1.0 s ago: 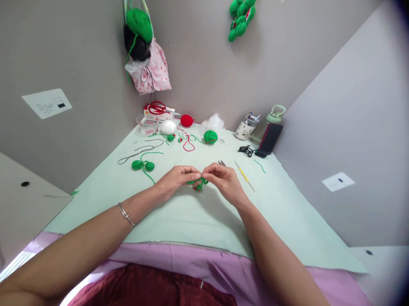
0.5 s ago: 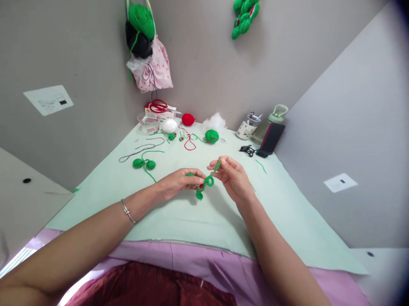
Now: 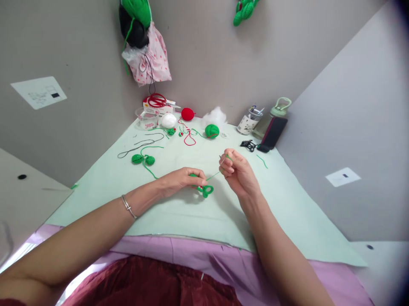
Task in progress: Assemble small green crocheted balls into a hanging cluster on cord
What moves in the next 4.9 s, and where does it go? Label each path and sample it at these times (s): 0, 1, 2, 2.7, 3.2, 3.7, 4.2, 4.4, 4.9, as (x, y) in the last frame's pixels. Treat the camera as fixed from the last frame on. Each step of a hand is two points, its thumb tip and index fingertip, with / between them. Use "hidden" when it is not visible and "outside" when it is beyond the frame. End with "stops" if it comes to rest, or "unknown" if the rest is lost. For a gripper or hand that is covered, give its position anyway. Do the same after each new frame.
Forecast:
green crocheted ball cluster with red trim: (204, 190) (199, 170) (201, 165) (196, 166) (198, 164) (198, 165) (199, 168) (201, 169) (203, 173)
sewing needle: (224, 156) (206, 158) (210, 159) (206, 158) (207, 162) (207, 163) stops
left hand: (209, 184)/(204, 188) (198, 158)/(199, 159) (198, 158)/(197, 159) (198, 164)/(196, 157) (196, 158)/(196, 155) (196, 158)/(196, 155) (198, 160)/(198, 157) (199, 161)/(198, 158) (203, 165)/(202, 164)
right hand: (227, 153)/(230, 158) (216, 159)/(214, 157) (215, 159)/(214, 160) (214, 160)/(213, 161) (211, 163)/(209, 165) (212, 163)/(209, 165) (211, 164)/(208, 167) (209, 165)/(208, 168) (208, 166)/(206, 169)

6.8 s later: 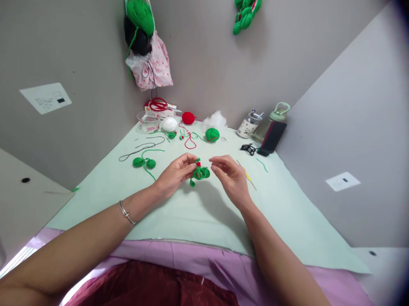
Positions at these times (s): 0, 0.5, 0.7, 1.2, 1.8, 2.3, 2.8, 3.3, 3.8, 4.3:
green crocheted ball cluster with red trim: (200, 173) (196, 169) (197, 169) (198, 167) (201, 172) (199, 179) (198, 183) (202, 182) (202, 174) (201, 172)
sewing needle: (210, 165) (199, 172) (199, 173) (199, 174) (207, 167) (207, 168) (208, 169) (208, 170) (225, 160) (206, 168)
left hand: (199, 165)/(198, 162) (197, 162)/(195, 159) (197, 161)/(194, 159) (195, 161)/(193, 158) (202, 166)/(199, 165) (204, 171)/(200, 171) (205, 174)/(199, 172) (206, 177)/(200, 175) (202, 169)/(199, 166) (201, 166)/(197, 164)
right hand: (213, 167)/(209, 163) (204, 177)/(198, 177) (204, 179)/(198, 179) (201, 180)/(201, 182) (208, 170)/(207, 170) (204, 173)/(200, 174) (204, 178)/(197, 179) (211, 167)/(211, 170) (230, 158)/(227, 157) (212, 169)/(208, 171)

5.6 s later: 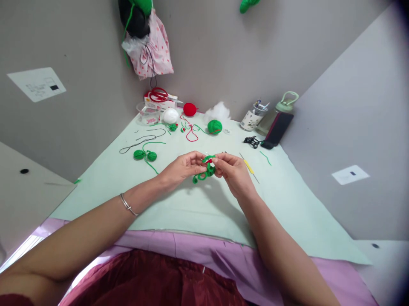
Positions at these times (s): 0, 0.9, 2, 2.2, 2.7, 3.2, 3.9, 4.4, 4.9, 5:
green crocheted ball cluster with red trim: (207, 168) (201, 166) (203, 165) (203, 164) (203, 164) (204, 165) (203, 167) (201, 173) (203, 181) (202, 181)
sewing needle: hidden (223, 154) (207, 163) (207, 163) (208, 163) (207, 162) hidden hidden (211, 166) (213, 164)
left hand: (209, 170)/(209, 162) (201, 153)/(199, 154) (204, 157)/(200, 156) (203, 156)/(201, 154) (202, 155)/(201, 155) (205, 158)/(199, 158) (206, 161)/(204, 159) (210, 167)/(205, 167) (213, 176)/(207, 178) (213, 174)/(208, 176)
right hand: (212, 159)/(213, 163) (224, 152)/(224, 156) (208, 163)/(209, 168) (209, 163)/(209, 168) (209, 163)/(209, 168) (209, 162)/(209, 168) (207, 165)/(207, 166) (206, 167)/(207, 161) (210, 162)/(214, 168) (214, 158)/(216, 165)

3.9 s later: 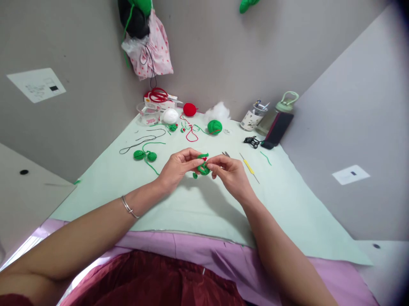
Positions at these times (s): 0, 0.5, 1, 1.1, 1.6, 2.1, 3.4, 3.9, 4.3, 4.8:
green crocheted ball cluster with red trim: (203, 167) (201, 173) (203, 182) (202, 182) (200, 184) (200, 188) (198, 167) (199, 168) (202, 179) (201, 179)
sewing needle: hidden hidden (211, 167) (213, 164) (210, 167) (231, 160) (208, 164) (206, 161) (206, 167) (206, 166)
left hand: (206, 161)/(204, 160) (210, 168)/(205, 168) (213, 177)/(207, 178) (213, 175)/(208, 177) (212, 170)/(204, 175) (215, 178)/(208, 182) (204, 163)/(204, 163) (205, 162)/(204, 162) (209, 173)/(206, 174) (210, 170)/(206, 174)
right hand: (207, 165)/(207, 166) (206, 168)/(207, 162) (210, 162)/(214, 168) (214, 159)/(216, 165) (214, 156)/(215, 163) (231, 145)/(232, 157) (211, 164)/(212, 169) (209, 166)/(207, 159) (207, 167)/(208, 168) (207, 165)/(208, 166)

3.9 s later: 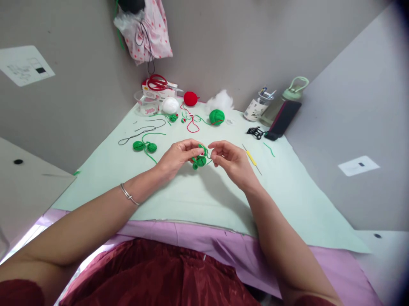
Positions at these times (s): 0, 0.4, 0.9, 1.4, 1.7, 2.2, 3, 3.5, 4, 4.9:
green crocheted ball cluster with red trim: (200, 158) (203, 170) (202, 170) (201, 169) (202, 178) (200, 175) (200, 163) (199, 159) stops
orange thread snips: (229, 146) (229, 146) (229, 146) (229, 146) (229, 146) (229, 146) (237, 140) (212, 151) (212, 152) (240, 158)
sewing needle: (208, 150) (207, 157) (208, 157) (209, 153) (222, 148) (226, 147) (211, 144) stops
left hand: (207, 152)/(205, 152) (211, 164)/(208, 165) (211, 161)/(207, 165) (213, 163)/(204, 166) (216, 174)/(214, 175) (211, 164)/(207, 169) (206, 157)/(208, 154) (202, 154)/(201, 152) (204, 155)/(201, 154) (198, 145)/(194, 148)
right hand: (211, 157)/(209, 150) (209, 157)/(209, 159) (209, 155)/(210, 156) (211, 149)/(213, 152) (223, 143)/(226, 147) (229, 141)/(231, 145) (240, 143)/(233, 143) (212, 156)/(211, 154) (212, 156)/(212, 158) (202, 165)/(200, 159)

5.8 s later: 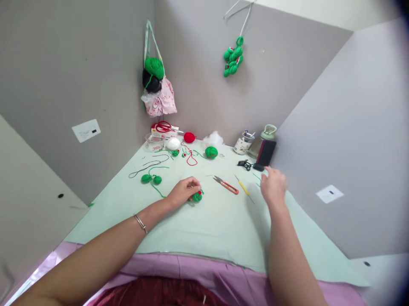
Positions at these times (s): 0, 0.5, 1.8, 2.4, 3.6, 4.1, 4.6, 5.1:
green crocheted ball cluster with red trim: (197, 196) (201, 204) stops
small green crocheted ball with yarn tail: (157, 179) (157, 179) (196, 175) (205, 174) hidden hidden hidden hidden
sewing needle: (209, 176) hidden hidden hidden (203, 172) stops
left hand: (203, 187)/(200, 189) (190, 173)/(190, 171) (198, 171)/(201, 176) (177, 154)/(179, 160) (198, 181)/(203, 169) stops
right hand: (264, 175)/(263, 168) (210, 178)/(207, 179) (197, 181)/(194, 180) (205, 176)/(205, 176) (203, 176)/(204, 179) (202, 178)/(198, 177) (200, 178)/(198, 181) (202, 179)/(198, 182)

